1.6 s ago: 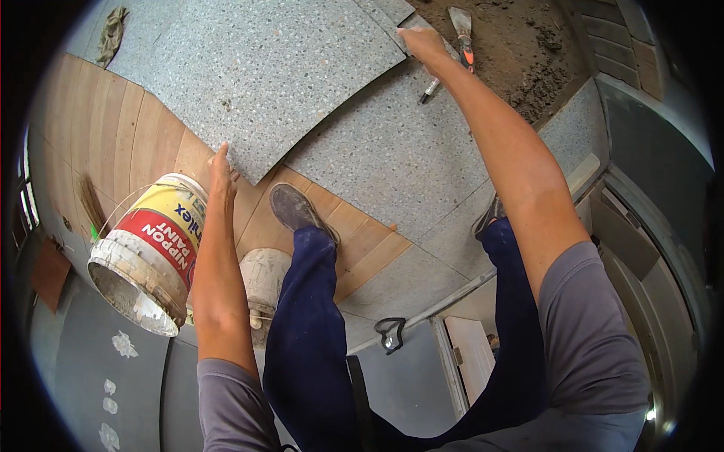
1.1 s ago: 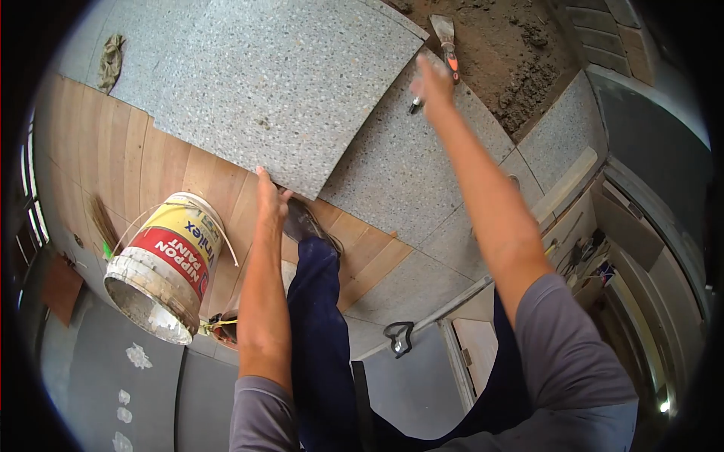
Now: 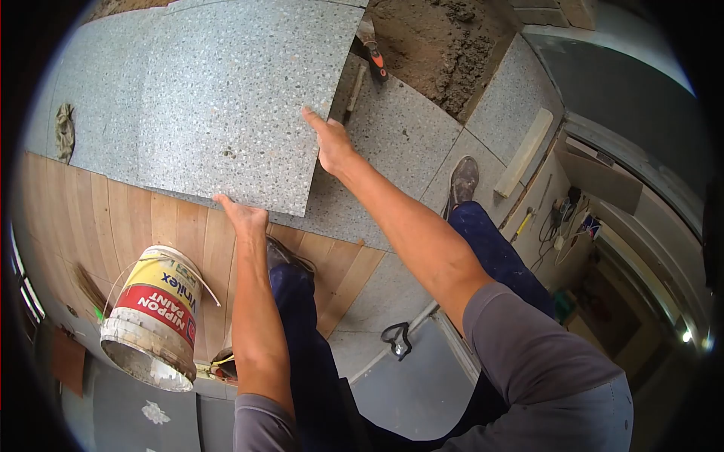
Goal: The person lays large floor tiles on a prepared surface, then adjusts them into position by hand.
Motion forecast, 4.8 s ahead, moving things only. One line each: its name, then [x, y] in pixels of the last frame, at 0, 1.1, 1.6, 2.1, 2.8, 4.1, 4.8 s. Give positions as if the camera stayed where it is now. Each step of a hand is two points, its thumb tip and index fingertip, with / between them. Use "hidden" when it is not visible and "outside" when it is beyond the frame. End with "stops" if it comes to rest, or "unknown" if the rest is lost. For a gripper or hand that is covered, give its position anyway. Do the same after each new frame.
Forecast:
large grey speckled floor tile: [238, 104] [226, 112] [224, 125] [231, 123] [231, 123] [233, 114] [282, 124]
putty knife with orange and black handle: [371, 45] [371, 68] [351, 78] [195, 204] [191, 238] [216, 228] [216, 228]
white marker with black cap: hidden [354, 96] [347, 112] [267, 177] [203, 247] [206, 241] [206, 241]
left hand: [214, 192]/[235, 169] [201, 195]/[216, 178] [213, 185]/[232, 200] [212, 209]/[222, 207] [202, 242]/[204, 242] [261, 203]/[255, 211] [299, 218]/[293, 225]
right hand: [308, 110]/[303, 119] [358, 86]/[368, 88] [341, 103]/[355, 103] [216, 220]/[225, 211] [215, 244]/[224, 242] [353, 38]/[356, 37] [406, 79]/[405, 81]

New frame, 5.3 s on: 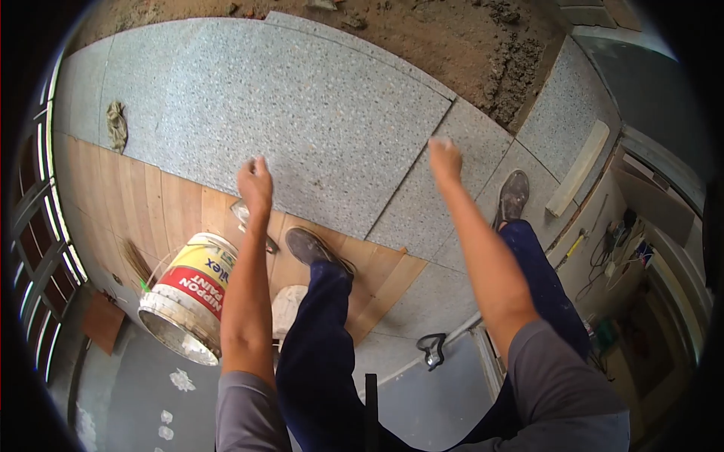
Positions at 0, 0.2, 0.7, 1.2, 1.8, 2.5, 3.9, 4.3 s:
large grey speckled floor tile: [328, 124] [328, 124] [331, 131] [465, 126] [604, 113] [549, 79] [500, 87] [506, 88]
left hand: [260, 157]/[255, 163] [240, 124]/[215, 127] [225, 112]/[221, 133] [297, 32]/[294, 74] unknown
right hand: [434, 140]/[439, 147] [402, 158]/[414, 162] [423, 153]/[419, 160] [561, 141]/[550, 148] [610, 129]/[601, 130] [607, 139]/[595, 145] [573, 130]/[570, 132] [577, 126]/[574, 128]

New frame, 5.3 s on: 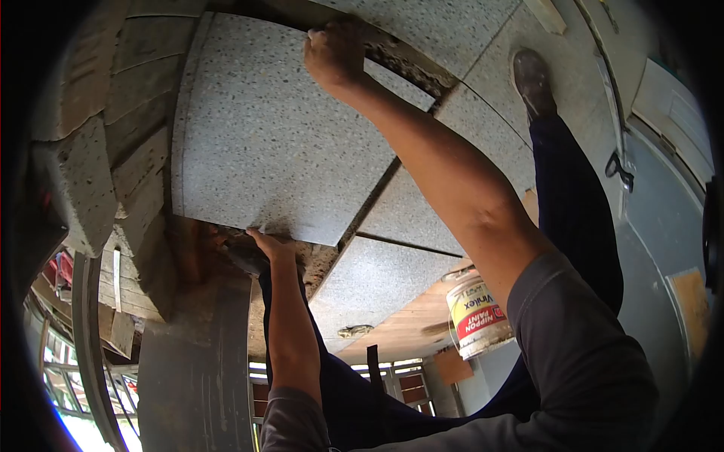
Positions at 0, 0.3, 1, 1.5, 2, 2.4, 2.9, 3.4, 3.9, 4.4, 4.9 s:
left hand: [247, 229]/[262, 219] [234, 221]/[246, 209] [235, 221]/[248, 209] [236, 219]/[249, 209] [237, 217]/[249, 208] [236, 216]/[249, 207] [237, 217]/[251, 206] [237, 218]/[248, 215] [238, 218]/[246, 221] [239, 217]/[248, 213] [239, 217]/[245, 218]
right hand: [307, 38]/[317, 40] [312, 41]/[324, 42] [315, 46]/[320, 50] [313, 44]/[318, 44] [307, 44]/[312, 42] [308, 43]/[312, 44] [312, 46]/[315, 48] [313, 36]/[311, 41] [310, 26]/[306, 27] [311, 22]/[306, 23] [298, 20]/[294, 20]

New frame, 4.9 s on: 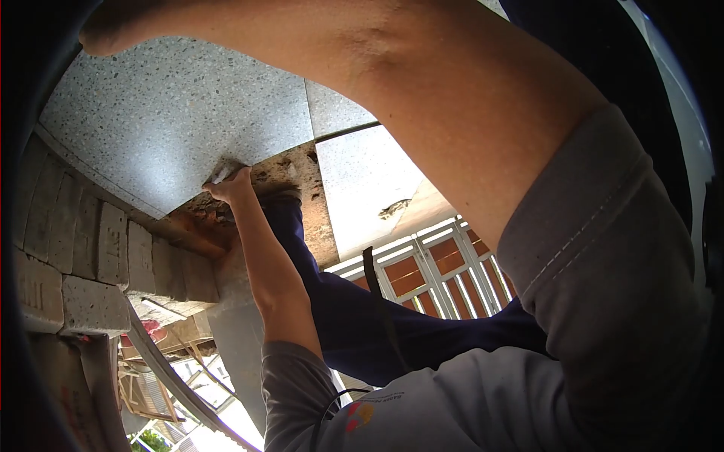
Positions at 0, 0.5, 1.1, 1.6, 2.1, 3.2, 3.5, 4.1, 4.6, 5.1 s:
large grey speckled floor tile: [170, 102] [171, 101] [165, 92] [164, 92] [164, 87] [167, 94] [153, 102] [147, 118] [148, 129] [154, 122]
left hand: [202, 187]/[214, 177] [202, 187]/[214, 173] [201, 185]/[213, 165] [201, 184]/[213, 165] [200, 186]/[211, 160] [199, 189]/[214, 167] [196, 191]/[220, 181] [193, 190]/[212, 173] [197, 196]/[207, 190] [207, 276]/[218, 251]

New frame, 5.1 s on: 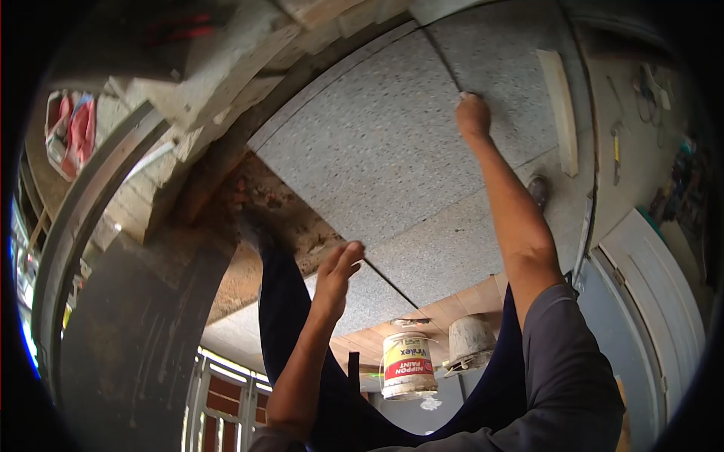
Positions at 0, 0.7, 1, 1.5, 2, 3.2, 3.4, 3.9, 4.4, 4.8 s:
left hand: [352, 247]/[362, 246] [360, 245]/[366, 245] [361, 244]/[368, 244] [363, 243]/[370, 243] [362, 242]/[370, 242] [362, 241]/[369, 241] [362, 242]/[369, 241] [362, 242]/[369, 241] [370, 244]/[374, 244] [371, 246]/[373, 244]
right hand: [466, 99]/[466, 103] [464, 101]/[464, 97] [464, 100]/[463, 97] [465, 99]/[464, 100] [464, 103]/[465, 98] [464, 104]/[466, 98] [465, 104]/[466, 99] [466, 103]/[466, 98] [482, 114]/[481, 114] [487, 133]/[485, 134]

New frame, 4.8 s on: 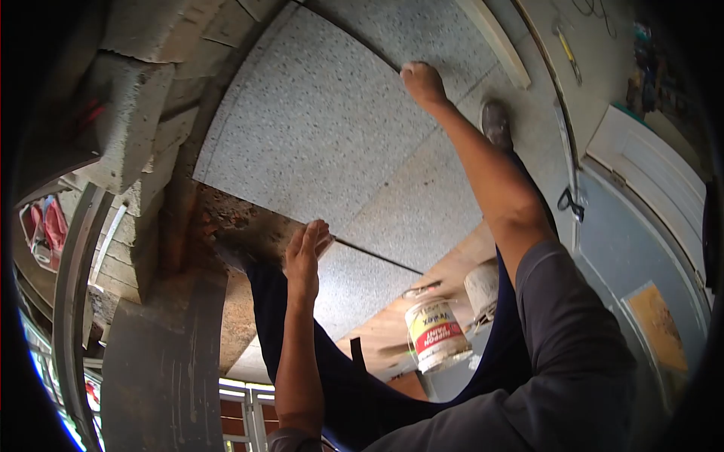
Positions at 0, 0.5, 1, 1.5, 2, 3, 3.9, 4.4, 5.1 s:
large grey speckled floor tile: [311, 122] [309, 122] [309, 121] [309, 126] [315, 137] [308, 124] stops
left hand: [312, 224]/[321, 223] [259, 210]/[266, 214] [248, 197]/[246, 199] [249, 197]/[244, 196] [249, 200]/[244, 197] [246, 199]/[241, 198] [243, 197]/[242, 196] [240, 192]/[222, 193] [291, 106]/[279, 74]
right hand: [406, 70]/[408, 73] [393, 61]/[393, 61] stops

